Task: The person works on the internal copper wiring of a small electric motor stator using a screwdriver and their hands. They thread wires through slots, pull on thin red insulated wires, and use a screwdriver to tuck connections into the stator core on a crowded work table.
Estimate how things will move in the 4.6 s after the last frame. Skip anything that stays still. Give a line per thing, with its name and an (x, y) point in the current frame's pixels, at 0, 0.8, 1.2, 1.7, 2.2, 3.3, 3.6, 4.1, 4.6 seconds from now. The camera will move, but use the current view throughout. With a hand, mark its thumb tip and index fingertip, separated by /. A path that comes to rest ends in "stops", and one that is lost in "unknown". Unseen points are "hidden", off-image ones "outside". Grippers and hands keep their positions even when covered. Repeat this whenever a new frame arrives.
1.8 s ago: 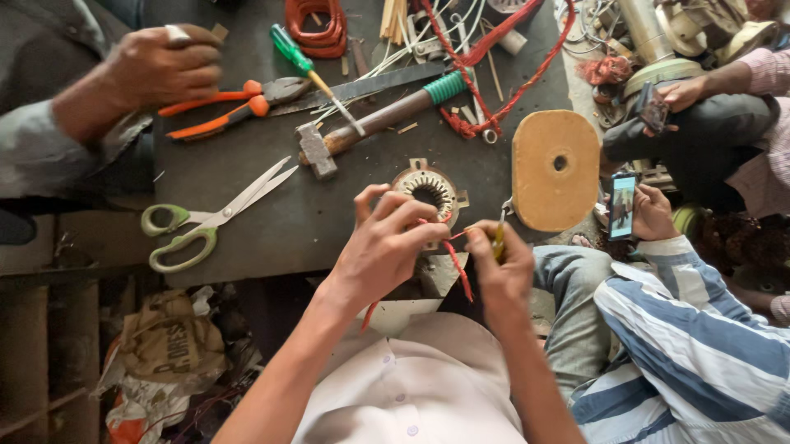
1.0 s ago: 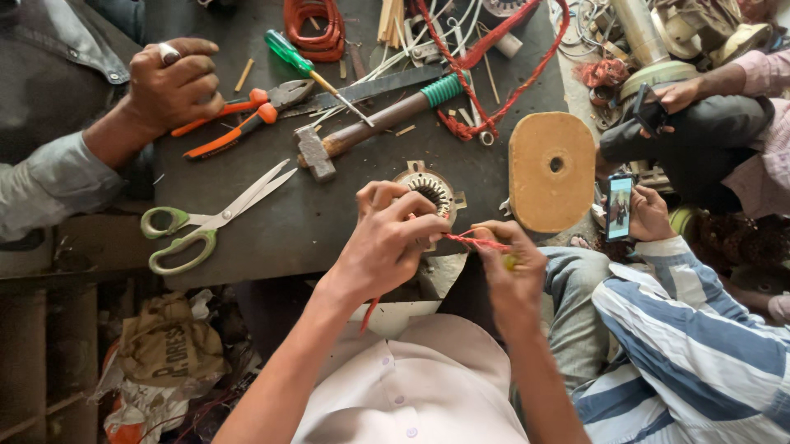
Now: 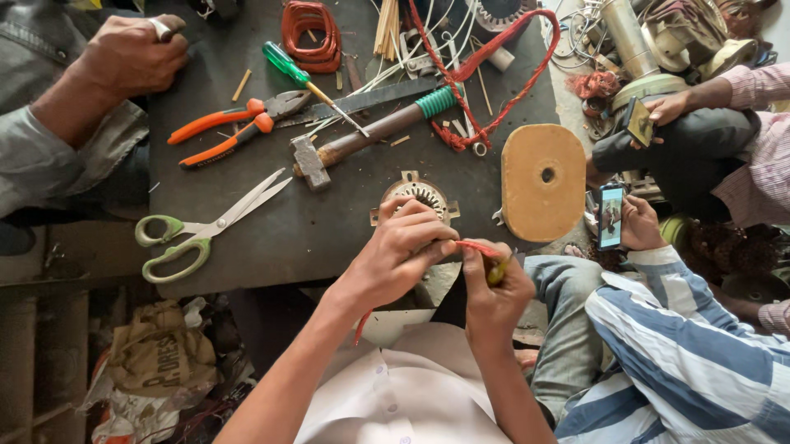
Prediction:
small yellow screwdriver: (497, 269) (471, 313) (495, 263) (464, 298) (503, 301) (494, 266) (488, 259) (482, 255) (490, 254)
twisted red wire bundle: (474, 247) hidden hidden (455, 272) (467, 287) (449, 277) (452, 286) (450, 271) (459, 281)
left hand: (452, 251)/(454, 243) (460, 258)/(456, 256) (435, 264)/(460, 257) (440, 277)/(445, 276) (420, 280)/(449, 273) (426, 231)/(427, 224) (433, 240)/(425, 234) (429, 227)/(427, 231) (451, 226)/(437, 231)
right hand: (467, 248)/(466, 247) (462, 275)/(467, 260) (468, 267)/(464, 275) (469, 277)/(464, 258) (480, 282)/(456, 283) (478, 260)/(488, 243) (472, 258)/(479, 240) (470, 252)/(473, 239) (478, 247)/(482, 235)

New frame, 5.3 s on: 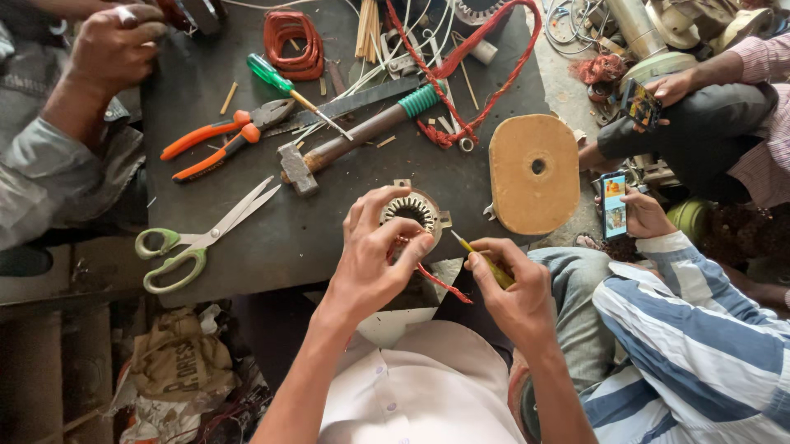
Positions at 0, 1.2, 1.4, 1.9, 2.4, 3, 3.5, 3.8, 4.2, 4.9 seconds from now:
small yellow screwdriver: (486, 263) (439, 236) (448, 247) (474, 251) (498, 321) (478, 273) (471, 263) (475, 262) (462, 248) (460, 254)
twisted red wire bundle: (439, 282) (426, 269) (423, 270) (432, 284) (444, 273) (443, 271) (441, 277) (443, 277) (449, 276) (431, 258)
left hand: (424, 242)/(418, 239) (400, 259)/(407, 234) (402, 260)/(406, 236) (405, 269)/(422, 249) (414, 263)/(413, 266) (402, 275)/(415, 262) (398, 263)/(424, 250) (409, 265)/(421, 254) (409, 269)/(428, 260) (429, 267)/(430, 246)
right hand: (474, 256)/(475, 244) (423, 244)/(423, 244) (426, 261)/(421, 253) (452, 253)/(449, 252) (468, 298)/(471, 294) (462, 268)/(448, 261) (442, 262)/(430, 261) (449, 258)/(433, 263) (457, 244)/(431, 266) (444, 258)/(445, 250)

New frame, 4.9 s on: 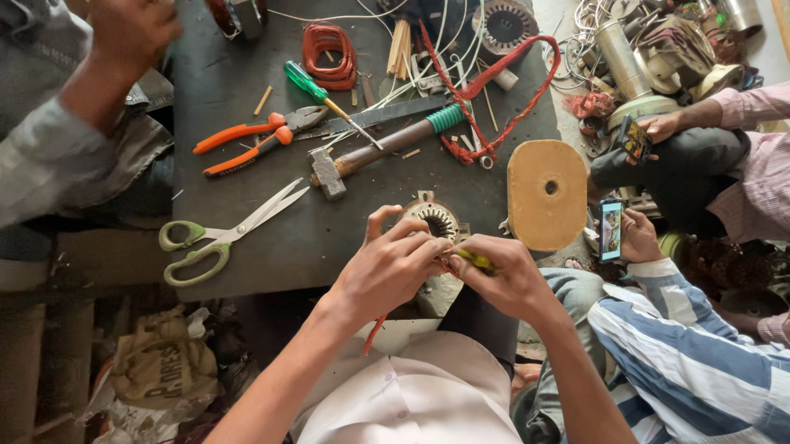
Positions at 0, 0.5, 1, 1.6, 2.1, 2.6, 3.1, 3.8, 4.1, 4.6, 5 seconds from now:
small yellow screwdriver: (472, 258) (463, 268) (448, 294) (504, 258) (518, 229) (494, 218) (523, 258) (501, 261) (528, 272) (553, 268) (538, 266)
twisted red wire bundle: (444, 260) (448, 272) (481, 251) (472, 253) (487, 251) (482, 266) (491, 242) (487, 246) (486, 247) (497, 251) (493, 255)
left hand: (443, 269)/(446, 248) (441, 274)/(442, 262) (436, 258)/(444, 249) (441, 256)/(447, 252) (463, 262)/(463, 251) (459, 275)/(465, 272) (466, 256)/(469, 250) (467, 261)/(464, 256) (462, 261)/(461, 256) (480, 262)/(478, 255) (479, 258)/(478, 248)
right hand: (457, 262)/(457, 254) (455, 276)/(455, 260) (455, 289)/(460, 268) (471, 247)/(463, 242) (479, 239)/(486, 228) (475, 255)/(475, 238) (486, 254)/(511, 251) (479, 261)/(501, 245) (489, 256)/(513, 259) (528, 253)/(527, 235) (507, 252)/(507, 241)

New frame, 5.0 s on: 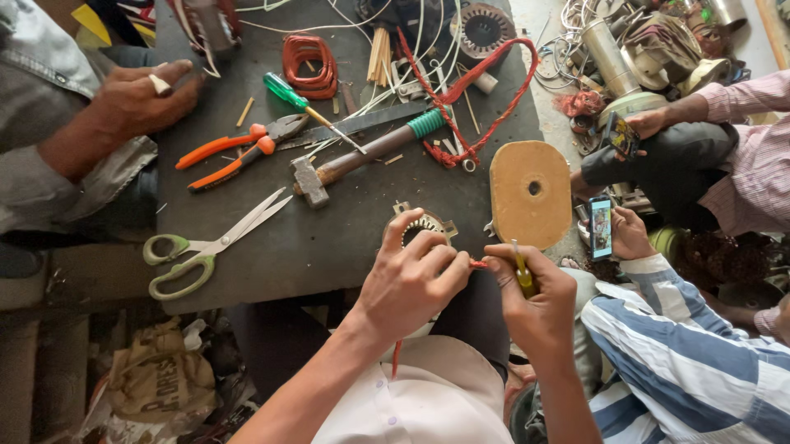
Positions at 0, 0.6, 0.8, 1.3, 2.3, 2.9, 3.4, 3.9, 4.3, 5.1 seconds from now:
round metal motor stator: (415, 239) (415, 243) (416, 242) (421, 241) (394, 246) (392, 242) (395, 245) stops
small yellow screwdriver: (523, 274) (493, 294) (496, 283) (494, 261) (475, 284) (434, 268) (428, 264) (442, 280) (456, 276) (470, 280)
twisted red wire bundle: (478, 264) (479, 264) (470, 269) (467, 269) (411, 315) (410, 301) (410, 306) (413, 296) (410, 294) (408, 291)
left hand: (463, 267)/(462, 257) (456, 274)/(462, 255) (451, 277)/(458, 266) (446, 282)/(452, 278) (409, 315)/(416, 280) (407, 277)/(402, 271) (408, 277)/(402, 273) (410, 273)/(400, 268) (408, 267)/(403, 266) (410, 280)/(402, 274)
right hand: (493, 261)/(493, 249) (469, 280)/(475, 262) (469, 276)/(469, 265) (473, 277)/(462, 269) (474, 264)/(461, 245) (438, 279)/(435, 263) (436, 276)/(440, 268) (428, 272)/(428, 260) (447, 271)/(447, 262) (456, 276)/(453, 266)

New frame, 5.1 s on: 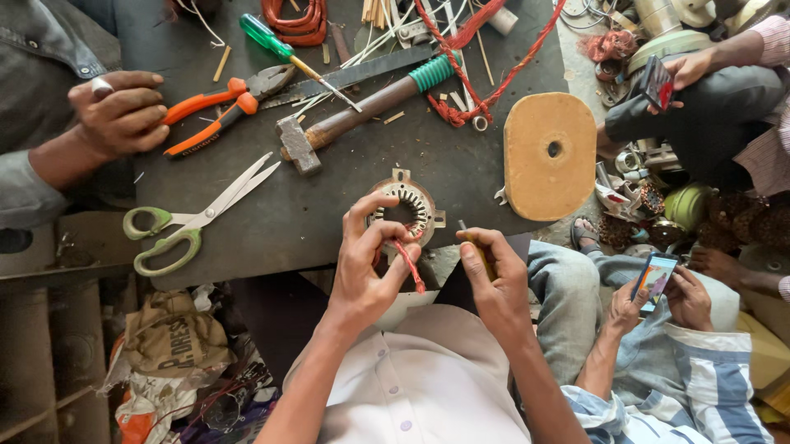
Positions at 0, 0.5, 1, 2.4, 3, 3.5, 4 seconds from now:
small yellow screwdriver: (478, 252) (470, 253) (458, 269) (422, 280) (428, 231) (444, 245) (450, 280)
twisted red wire bundle: (410, 263) (407, 266) (409, 263) (412, 266) (424, 274) (415, 274) (423, 274)
left hand: (412, 251)/(404, 244) (395, 276)/(391, 267) (380, 260)/(381, 251) (382, 289)/(383, 270) (415, 265)/(401, 235) (391, 265)/(386, 257) (408, 302)/(403, 288)
right hand: (463, 247)/(460, 235) (449, 248)/(449, 240) (423, 266)/(424, 235) (418, 273)/(413, 262) (402, 246)/(412, 238) (411, 248)/(416, 239) (417, 280)/(410, 270)

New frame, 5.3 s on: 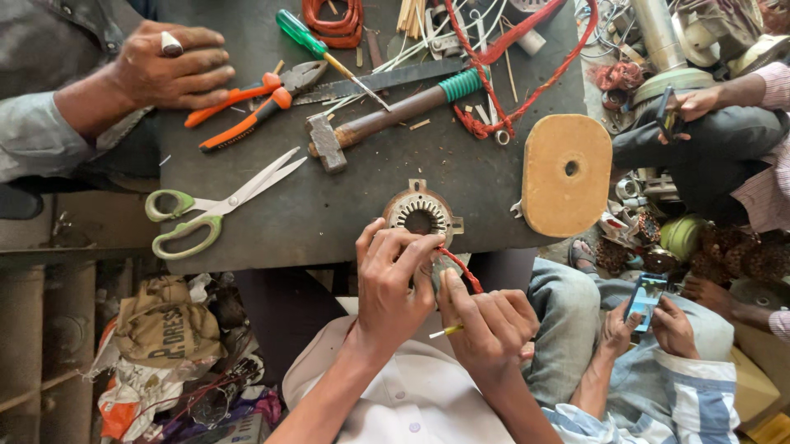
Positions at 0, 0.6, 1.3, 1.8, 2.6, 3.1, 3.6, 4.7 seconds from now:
small yellow screwdriver: (452, 329) (484, 273) (519, 270) (483, 283) (455, 257) (492, 224) (473, 247) (470, 239)
twisted red wire bundle: (460, 265) (453, 266) (450, 285) (399, 280) (429, 272) (429, 281) (434, 290) (427, 274)
left hand: (426, 255)/(439, 238) (432, 253)/(436, 244) (432, 270)/(431, 277) (415, 263)/(406, 266) (413, 260)/(413, 239) (408, 278)/(416, 241) (452, 243)/(431, 251) (437, 233)/(419, 233)
right hand: (446, 276)/(452, 272) (456, 248)/(459, 244) (487, 249)/(472, 253) (458, 261)/(459, 246) (432, 251)/(432, 241) (472, 220)/(465, 209) (451, 254)/(459, 233) (430, 250)/(464, 214)

